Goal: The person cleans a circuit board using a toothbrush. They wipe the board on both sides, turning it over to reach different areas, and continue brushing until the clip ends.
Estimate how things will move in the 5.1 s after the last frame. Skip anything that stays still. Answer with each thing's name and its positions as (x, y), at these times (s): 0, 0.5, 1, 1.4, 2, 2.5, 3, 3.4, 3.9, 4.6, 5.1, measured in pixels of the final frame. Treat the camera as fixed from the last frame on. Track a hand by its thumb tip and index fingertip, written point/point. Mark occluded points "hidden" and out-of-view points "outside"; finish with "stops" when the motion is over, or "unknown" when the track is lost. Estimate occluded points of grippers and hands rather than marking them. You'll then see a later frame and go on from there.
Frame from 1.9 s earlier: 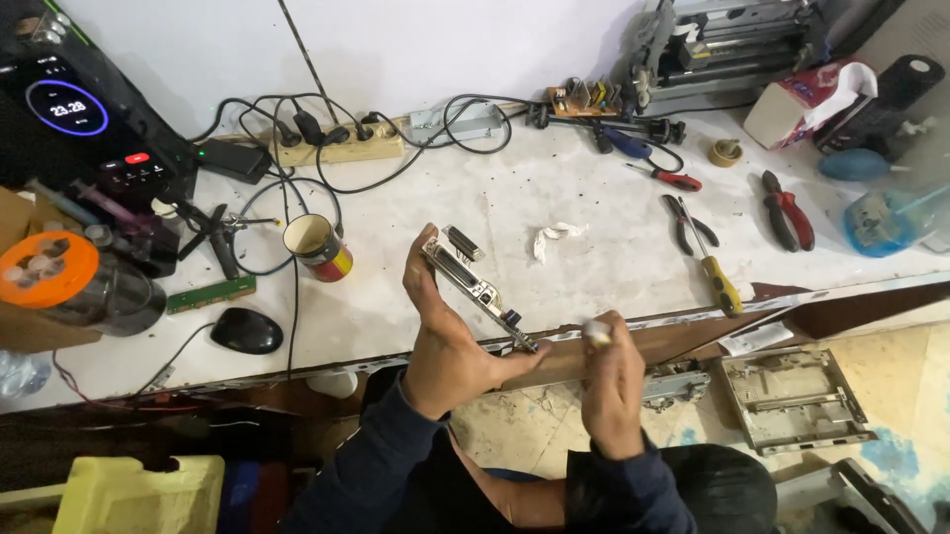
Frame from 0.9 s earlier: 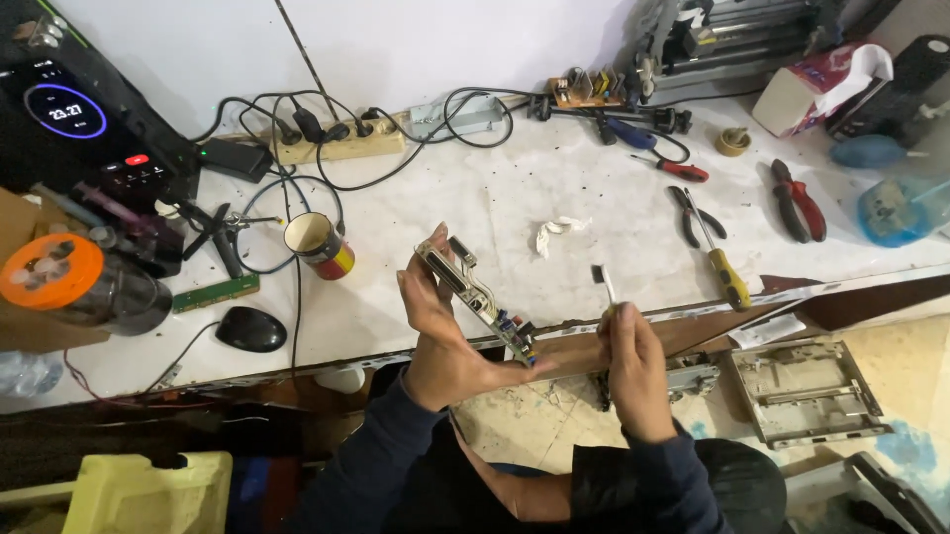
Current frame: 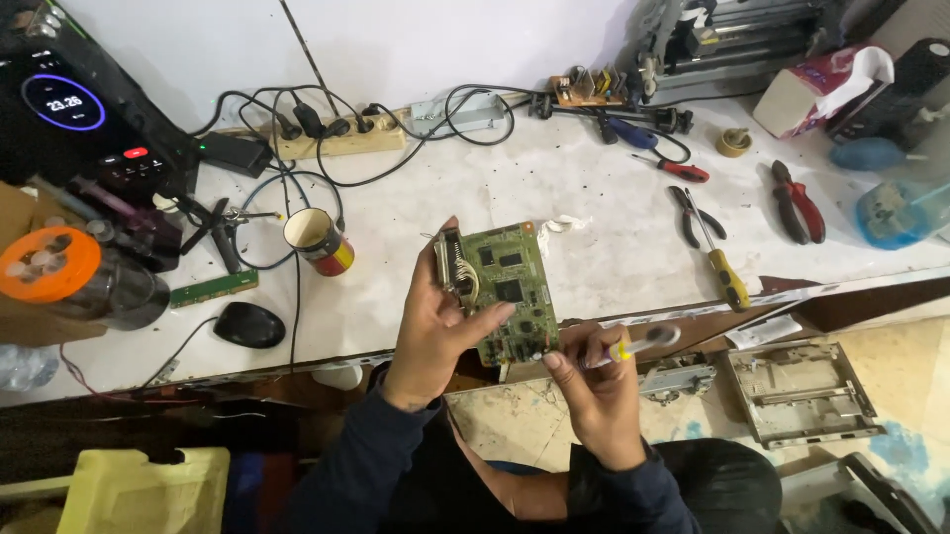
green circuit board: (503, 294) (503, 298) (506, 302) (508, 308) (505, 313) (507, 321) (510, 327) stops
toothbrush with purple and yellow handle: (623, 350) (605, 355) (613, 352) (609, 343) (602, 346) (597, 351) (587, 353) (580, 357) (571, 360) (567, 365) (619, 327)
left hand: (503, 310)/(453, 222) (452, 294)/(451, 243) (448, 294)/(456, 256) (449, 300)/(451, 260) (458, 302)/(460, 259) (466, 303)/(460, 264) (470, 305)/(465, 268) (469, 300)/(466, 270) (467, 299)/(467, 268) (473, 297)/(476, 283) (480, 303)/(485, 285)
right hand: (549, 359)/(590, 363) (540, 364)/(574, 372) (548, 367)/(578, 370) (570, 350)/(584, 368) (580, 350)/(578, 369) (575, 350)/(582, 379) (564, 356)/(574, 384) (559, 359)/(571, 389) (551, 364)/(549, 385) (547, 367)/(549, 392) (627, 336)/(600, 341)

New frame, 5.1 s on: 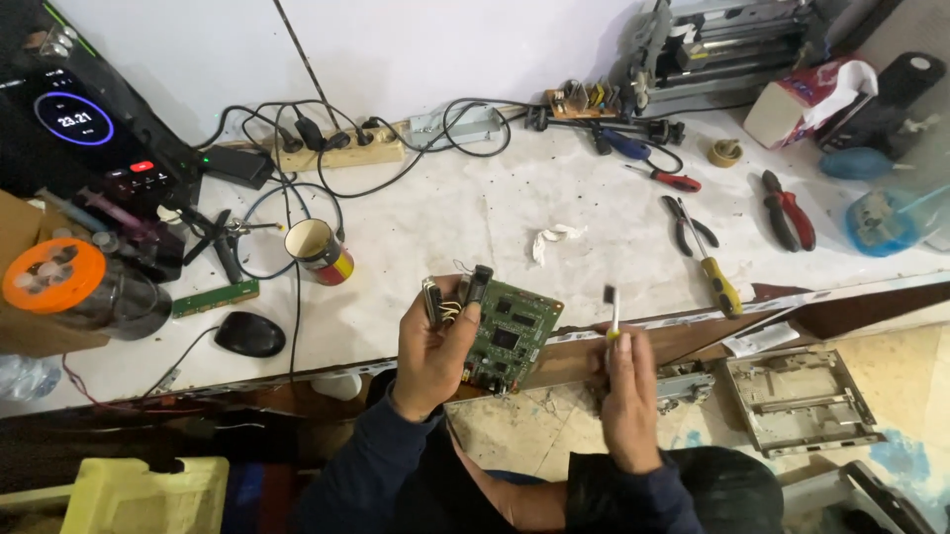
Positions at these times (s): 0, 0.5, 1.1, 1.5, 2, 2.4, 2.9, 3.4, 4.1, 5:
green circuit board: (508, 335) (515, 346) (508, 336) (513, 336) (518, 342) (521, 347) (514, 331) (502, 315) (434, 244) (451, 251)
toothbrush with purple and yellow handle: (613, 334) (595, 231) (573, 259) (599, 264) (602, 252) (559, 280) (586, 271) (639, 259) (636, 339) (621, 360)
left hand: (475, 310)/(480, 293) (488, 317)/(501, 305) (482, 305)/(498, 291) (483, 302)/(499, 281) (488, 310)/(507, 288) (497, 318)/(513, 298) (487, 306)/(501, 288) (470, 280)/(481, 252) (434, 247)/(422, 228) (437, 245)/(430, 243)
right hand: (620, 343)/(594, 348) (587, 243)/(585, 233) (579, 261)/(578, 258) (603, 264)/(597, 256) (588, 263)/(597, 253) (581, 272)/(588, 269) (590, 279)/(599, 269) (626, 276)/(630, 271) (618, 336)/(618, 354) (604, 363)/(611, 384)

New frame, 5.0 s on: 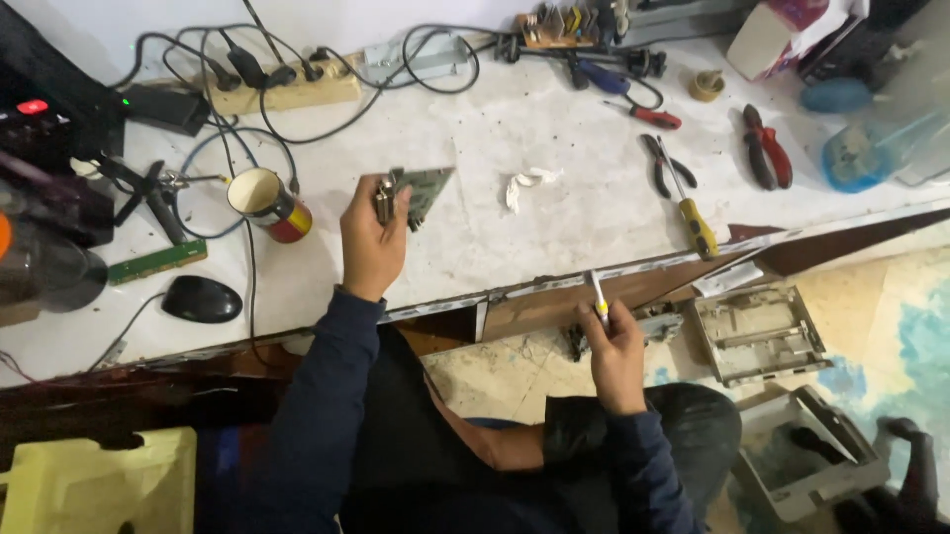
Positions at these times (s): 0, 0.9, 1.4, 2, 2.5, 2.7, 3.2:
green circuit board: (417, 196) (423, 275) (341, 351) (295, 361) (300, 362) (303, 366) (316, 363)
toothbrush with purple and yellow handle: (601, 306) (591, 361) (643, 193) (599, 192) (599, 192) (599, 192) hidden
crumpled white tissue: (527, 182) (527, 182) (527, 182) (577, 132) (474, 238) (425, 289) (603, 178)
left hand: (400, 189)/(393, 187) (415, 288)/(421, 270) (331, 377)/(338, 355) (311, 425)/(292, 364) (295, 409)/(296, 366) (310, 403)/(294, 370) (324, 400)/(311, 369)
right hand: (582, 308)/(589, 329) (592, 363)/(588, 365) (636, 198)/(660, 180) (580, 137)/(573, 132) (411, 207)/(419, 207) (428, 299)/(425, 276) (592, 183)/(588, 179)

